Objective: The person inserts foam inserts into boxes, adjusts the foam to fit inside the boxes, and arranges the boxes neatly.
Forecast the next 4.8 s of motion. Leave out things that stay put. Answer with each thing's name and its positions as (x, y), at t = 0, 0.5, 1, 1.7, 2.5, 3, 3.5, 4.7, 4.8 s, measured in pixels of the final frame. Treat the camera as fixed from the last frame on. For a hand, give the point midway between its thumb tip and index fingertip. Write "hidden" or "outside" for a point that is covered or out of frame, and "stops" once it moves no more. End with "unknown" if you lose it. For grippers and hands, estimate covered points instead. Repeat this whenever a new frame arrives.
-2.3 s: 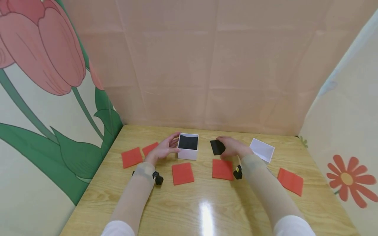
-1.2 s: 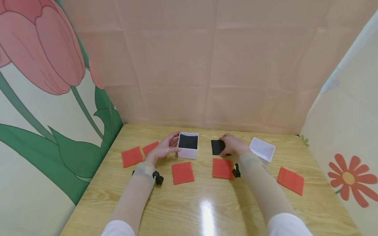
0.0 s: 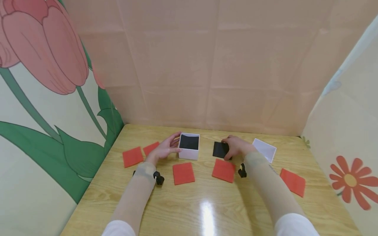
black foam square: (221, 149) (222, 149) (221, 150) (221, 149) (221, 149) (219, 144) (217, 142) (197, 139) (195, 139)
right hand: (230, 151) (231, 151) (229, 152) (229, 150) (229, 149) (227, 144) (225, 143) (203, 140) (202, 141)

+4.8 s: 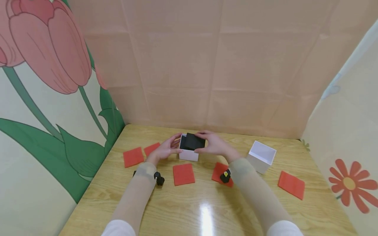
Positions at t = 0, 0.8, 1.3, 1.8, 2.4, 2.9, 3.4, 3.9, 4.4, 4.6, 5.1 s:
black foam square: (195, 142) (190, 142) (190, 142) (189, 142) (189, 142) (190, 142) (190, 142) (189, 142) (186, 140) stops
right hand: (201, 143) (197, 143) (197, 144) (200, 140) (203, 143) (201, 141) (201, 143) (195, 139) (188, 141) stops

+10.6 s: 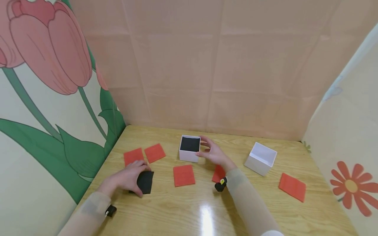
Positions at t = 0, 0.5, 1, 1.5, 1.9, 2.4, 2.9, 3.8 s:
black foam square: (144, 182) (143, 181) (145, 179) (150, 174) (158, 166) (171, 155) (179, 147) (189, 144)
left hand: (155, 183) (153, 182) (155, 179) (160, 174) (169, 167) (181, 156) (188, 149) (199, 143)

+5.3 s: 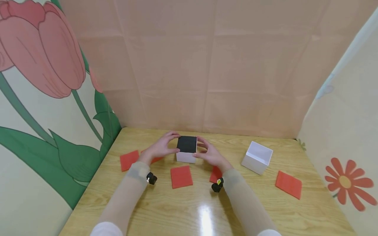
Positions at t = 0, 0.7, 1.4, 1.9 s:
left hand: (187, 143) (188, 143) (190, 144) (201, 143)

